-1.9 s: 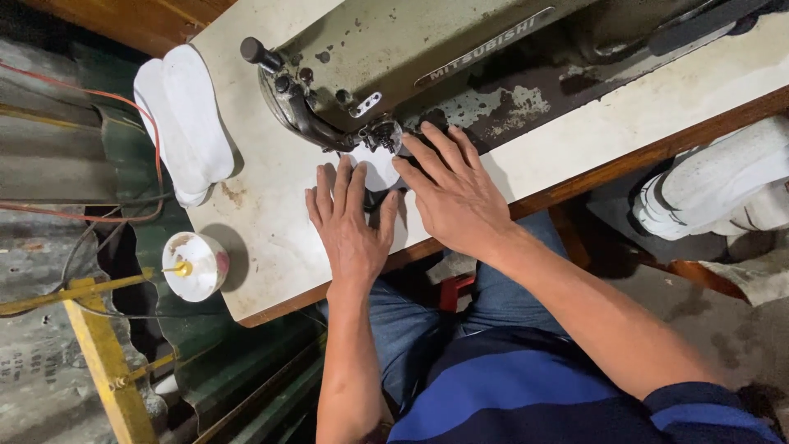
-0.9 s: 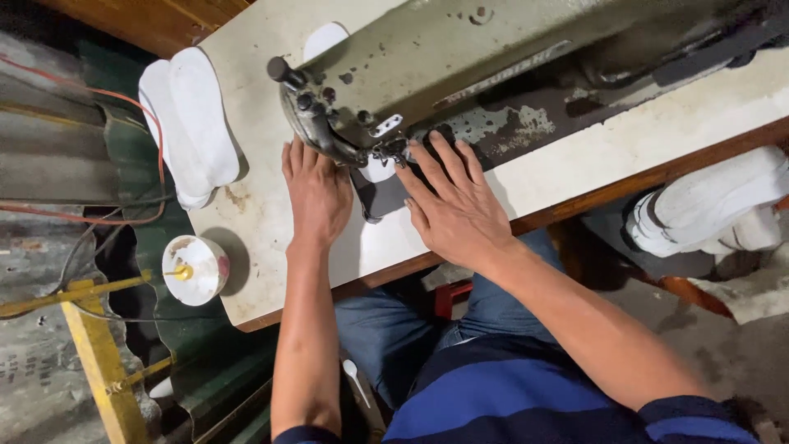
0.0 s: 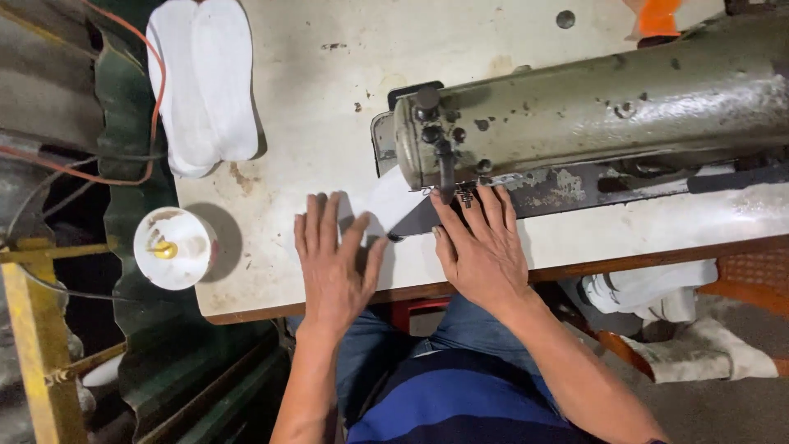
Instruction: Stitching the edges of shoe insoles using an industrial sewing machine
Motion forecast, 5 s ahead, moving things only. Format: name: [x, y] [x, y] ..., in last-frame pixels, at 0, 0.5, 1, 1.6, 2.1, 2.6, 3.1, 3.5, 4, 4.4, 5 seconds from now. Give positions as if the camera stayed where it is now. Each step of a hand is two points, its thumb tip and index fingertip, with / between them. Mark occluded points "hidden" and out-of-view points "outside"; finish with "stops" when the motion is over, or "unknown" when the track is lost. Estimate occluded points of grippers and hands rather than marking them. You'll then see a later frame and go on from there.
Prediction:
white shoe insole: [374, 205] [410, 234] [414, 227] [414, 219] [413, 209] [413, 205] [410, 204] [407, 202] [410, 202] [418, 207] [419, 200]
left hand: [385, 240]/[368, 215] [425, 293]/[405, 260] [431, 310]/[414, 269] [424, 294]/[411, 261] [423, 287]/[410, 256] [421, 278]/[407, 250] [415, 268]/[407, 243] [415, 253]/[403, 230] [418, 241]/[401, 214] [414, 233]/[400, 207] [407, 222]/[397, 195]

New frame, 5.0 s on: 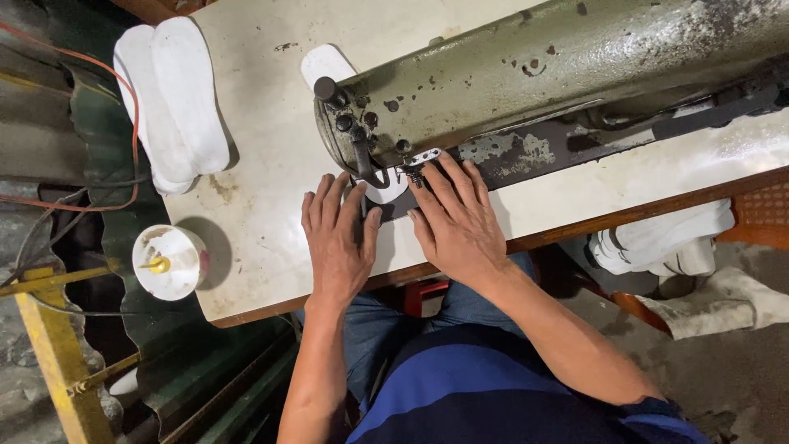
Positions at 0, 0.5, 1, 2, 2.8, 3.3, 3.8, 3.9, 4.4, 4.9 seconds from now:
white shoe insole: [385, 187] [315, 71] [305, 73] [292, 78] [286, 78] [314, 96] [316, 97] [317, 96] [302, 83] hidden
left hand: [378, 211]/[365, 186] [341, 181]/[341, 166] [331, 161]/[341, 116] [343, 152]/[337, 117] [344, 149]/[332, 113] [347, 145]/[334, 113] [348, 144]/[332, 114] [348, 144]/[332, 114] [346, 147]/[332, 115] [336, 157]/[332, 129]
right hand: [412, 210]/[407, 179] [412, 210]/[409, 182] [412, 208]/[407, 180] [452, 289]/[454, 258] [471, 273]/[467, 257] [393, 208]/[404, 167] [387, 212]/[386, 177] [395, 220]/[384, 197] [461, 251]/[432, 227] [757, 295]/[781, 282]

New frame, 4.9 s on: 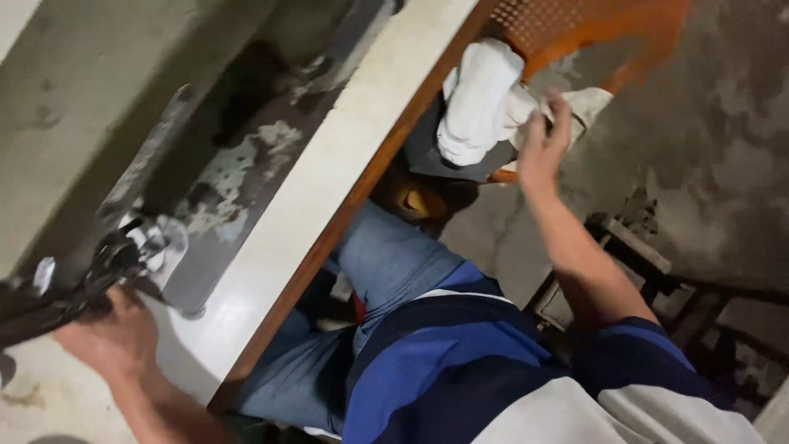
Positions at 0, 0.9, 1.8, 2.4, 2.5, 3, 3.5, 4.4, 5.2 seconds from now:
white shoe insole: hidden hidden [34, 259] [20, 275] [17, 276] [20, 271] [22, 264] [6, 275] [11, 270]
small oil bottle with yellow nozzle: outside outside outside outside outside outside outside [221, 241] [210, 235]
stained off-white rag: [577, 111] [552, 143] [482, 207] stops
left hand: [102, 279]/[66, 259] [121, 292]/[114, 280] [91, 277]/[53, 265] [78, 288]/[45, 277] [78, 289]/[43, 278] [77, 284]/[50, 274] [79, 278]/[55, 267] [91, 283]/[46, 272] [87, 282]/[43, 269]
right hand: [539, 116]/[546, 93] [567, 140]/[580, 150] outside outside outside outside outside [201, 274]/[192, 248] [189, 264]/[188, 244]

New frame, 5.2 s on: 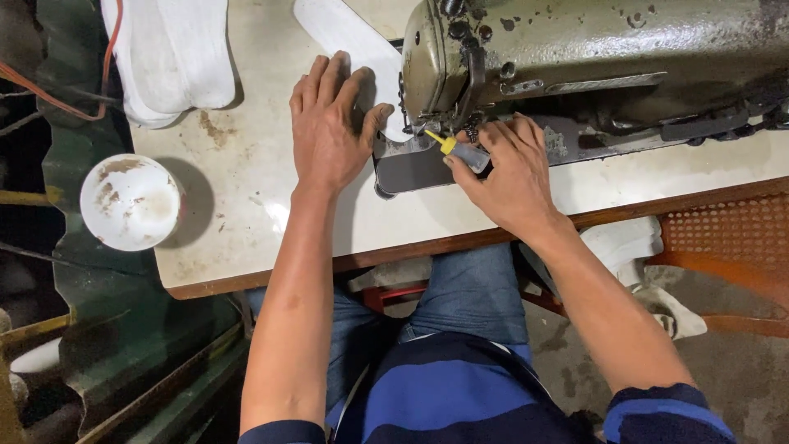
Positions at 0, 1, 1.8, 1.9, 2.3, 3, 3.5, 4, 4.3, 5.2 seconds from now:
small oil bottle with yellow nozzle: [466, 154] [455, 144] [454, 143] [453, 144] [456, 148] [452, 151] [452, 153] [441, 180] [316, 204] [102, 205]
right hand: [452, 158]/[465, 146] [441, 148]/[459, 135] [438, 147]/[459, 135] [438, 147]/[462, 132] [440, 151]/[460, 139] [438, 152]/[453, 137] [440, 152]/[451, 140] [431, 179]/[431, 163] [311, 203]/[294, 167] [179, 223]/[148, 195]

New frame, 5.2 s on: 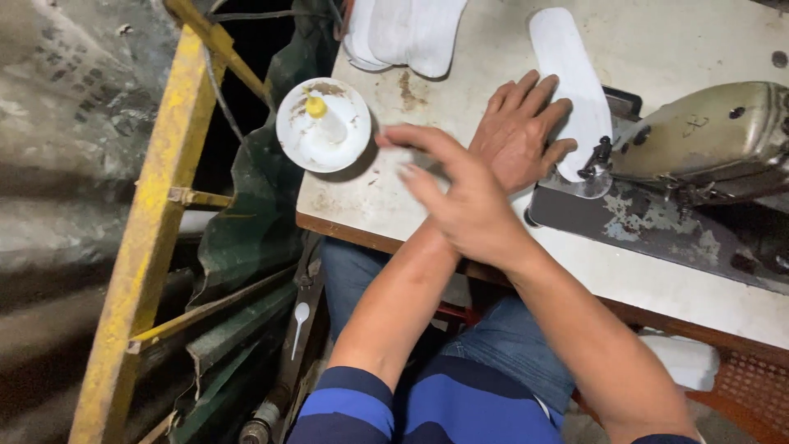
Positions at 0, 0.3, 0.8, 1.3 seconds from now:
white shoe insole: [576, 89] [591, 91] [585, 42] hidden
stained off-white rag: outside outside outside [672, 443]
left hand: [570, 141]/[564, 104] [578, 144]/[577, 105] [552, 143]/[559, 121] [533, 144]/[544, 120]
right hand: [403, 169]/[384, 131] [564, 245]/[539, 203] [770, 386]/[775, 372] outside

